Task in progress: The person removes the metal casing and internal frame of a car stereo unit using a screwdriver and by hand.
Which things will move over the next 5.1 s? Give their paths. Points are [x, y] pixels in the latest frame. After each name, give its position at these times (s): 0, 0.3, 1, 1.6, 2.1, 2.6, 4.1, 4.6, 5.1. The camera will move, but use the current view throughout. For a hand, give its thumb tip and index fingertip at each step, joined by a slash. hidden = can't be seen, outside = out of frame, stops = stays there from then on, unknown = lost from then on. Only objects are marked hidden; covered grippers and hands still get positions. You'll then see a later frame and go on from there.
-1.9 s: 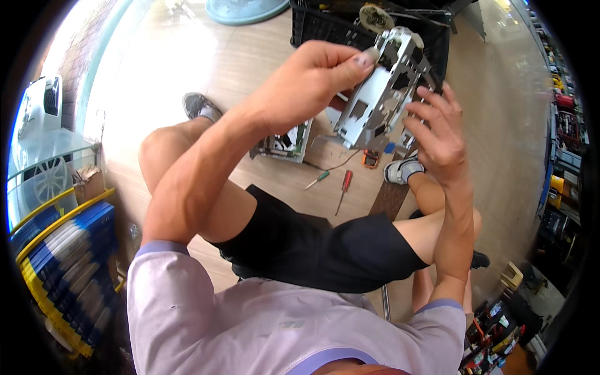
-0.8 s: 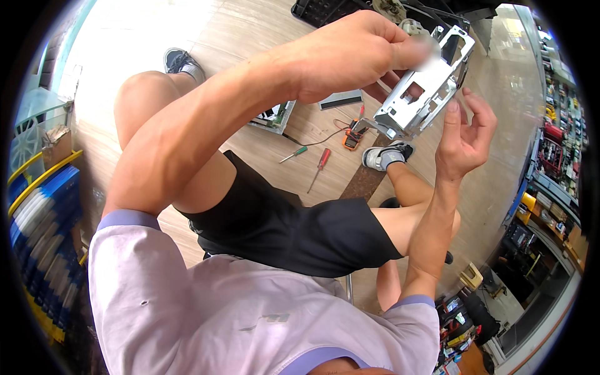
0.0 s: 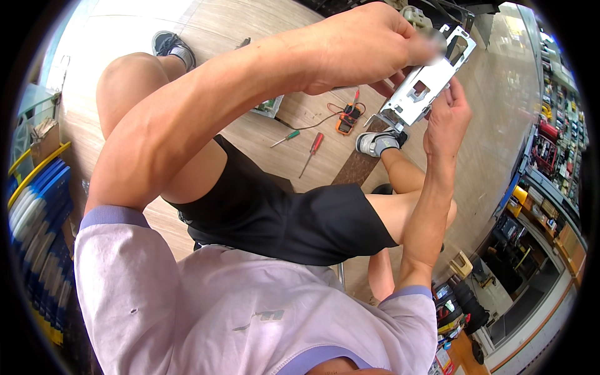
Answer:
silver metal stereo mechanism frame: [427, 80] [427, 80] [432, 80] [431, 81] [432, 79] [428, 77] [420, 75] [419, 73] [412, 77]
left hand: [440, 43]/[432, 81] [443, 49]/[430, 86] [440, 41]/[427, 75] [442, 40]/[428, 76] [441, 40]/[430, 75] [440, 39]/[426, 75] [428, 31]/[430, 65] [437, 31]/[435, 69] [433, 36]/[426, 58]
right hand: [431, 79]/[436, 68] [435, 80]/[439, 69] [441, 84]/[445, 72] [441, 79]/[448, 67] [445, 79]/[451, 68] [446, 76]/[454, 68] [444, 72]/[455, 62] stops

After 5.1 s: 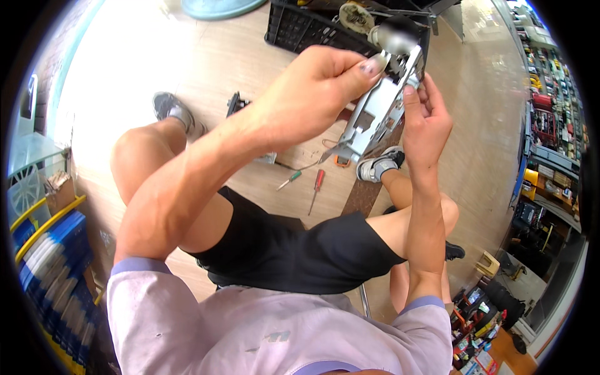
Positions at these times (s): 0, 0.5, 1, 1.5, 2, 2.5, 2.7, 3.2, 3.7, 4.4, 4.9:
silver metal stereo mechanism frame: [381, 106] [384, 115] [382, 119] [384, 119] [385, 122] [384, 123] [383, 122] [387, 109] [390, 90] [364, 86] [354, 88]
left hand: [380, 67]/[385, 86] [387, 79]/[389, 105] [389, 91]/[387, 110] [392, 90]/[389, 113] [394, 98]/[384, 116] [394, 96]/[383, 115] [394, 97]/[385, 117] [365, 70]/[378, 92] [316, 20]/[352, 44] [296, 19]/[325, 45] [301, 32]/[321, 49]
right hand: [409, 87]/[419, 75] [414, 96]/[425, 81] [412, 94]/[424, 78] [413, 93]/[426, 76] [406, 93]/[420, 74] [405, 91]/[418, 75] [412, 89]/[413, 78] [442, 90]/[421, 69] [433, 97]/[448, 75] [382, 102]/[420, 83] [382, 106]/[416, 94]

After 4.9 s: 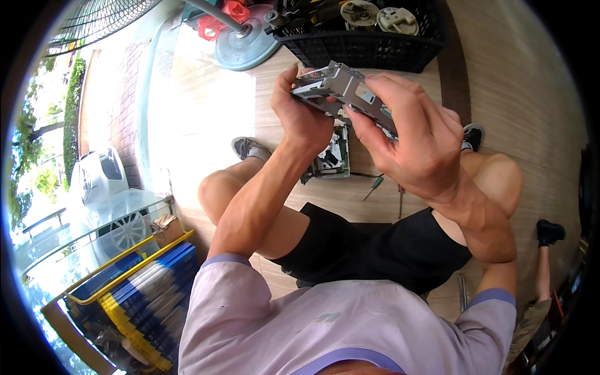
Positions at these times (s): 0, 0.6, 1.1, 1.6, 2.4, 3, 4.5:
silver metal stereo mechanism frame: [343, 98] [347, 94] [363, 125] [359, 149] [364, 144] [364, 146] [369, 138]
left hand: [289, 69]/[312, 74] [304, 67]/[324, 71] [338, 92]/[365, 127] [352, 100]/[373, 144] [356, 92]/[366, 146] [361, 99]/[364, 149] [319, 105]/[361, 144]
right hand: [363, 106]/[374, 81] [373, 109]/[383, 86] [393, 139]/[388, 120] [389, 154]/[381, 143] [390, 153]/[379, 141] [391, 152]/[380, 141] [389, 144]/[383, 129]

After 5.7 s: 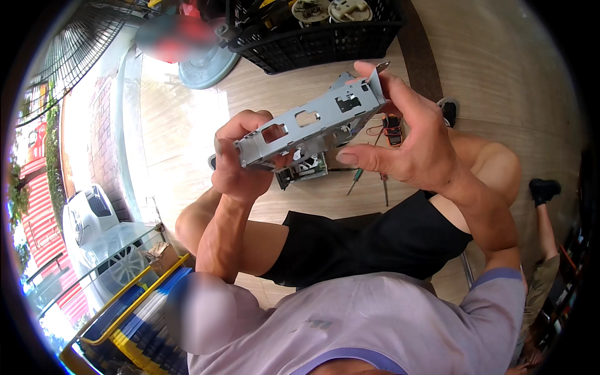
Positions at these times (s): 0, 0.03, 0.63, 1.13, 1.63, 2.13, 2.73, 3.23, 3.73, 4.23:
silver metal stereo mechanism frame: [311, 127] [311, 127] [314, 133] [310, 132] [308, 125] [303, 127] [301, 128] stops
left hand: [198, 146]/[269, 137] [197, 148]/[268, 139] [212, 165]/[272, 152] [198, 162]/[272, 149] [204, 98]/[265, 122] [202, 97]/[264, 121] [198, 112]/[262, 128] [200, 117]/[261, 118] [192, 123]/[259, 117] [200, 120]/[258, 122]
right hand: [349, 149]/[363, 62] [346, 152]/[361, 66] [352, 134]/[364, 80] [351, 132]/[364, 86] [336, 119]/[354, 104] [342, 109]/[341, 88] [347, 120]/[341, 97] [349, 119]/[338, 94] [348, 117]/[334, 94] [342, 117]/[330, 96]

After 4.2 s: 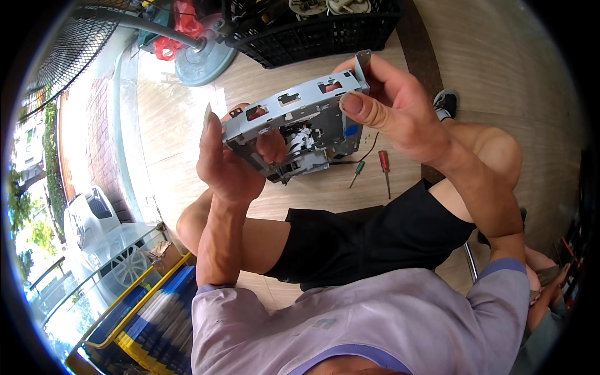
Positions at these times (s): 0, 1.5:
silver metal stereo mechanism frame: [298, 122] [300, 108]
right hand: [345, 110]/[331, 89] [332, 85]/[326, 25]

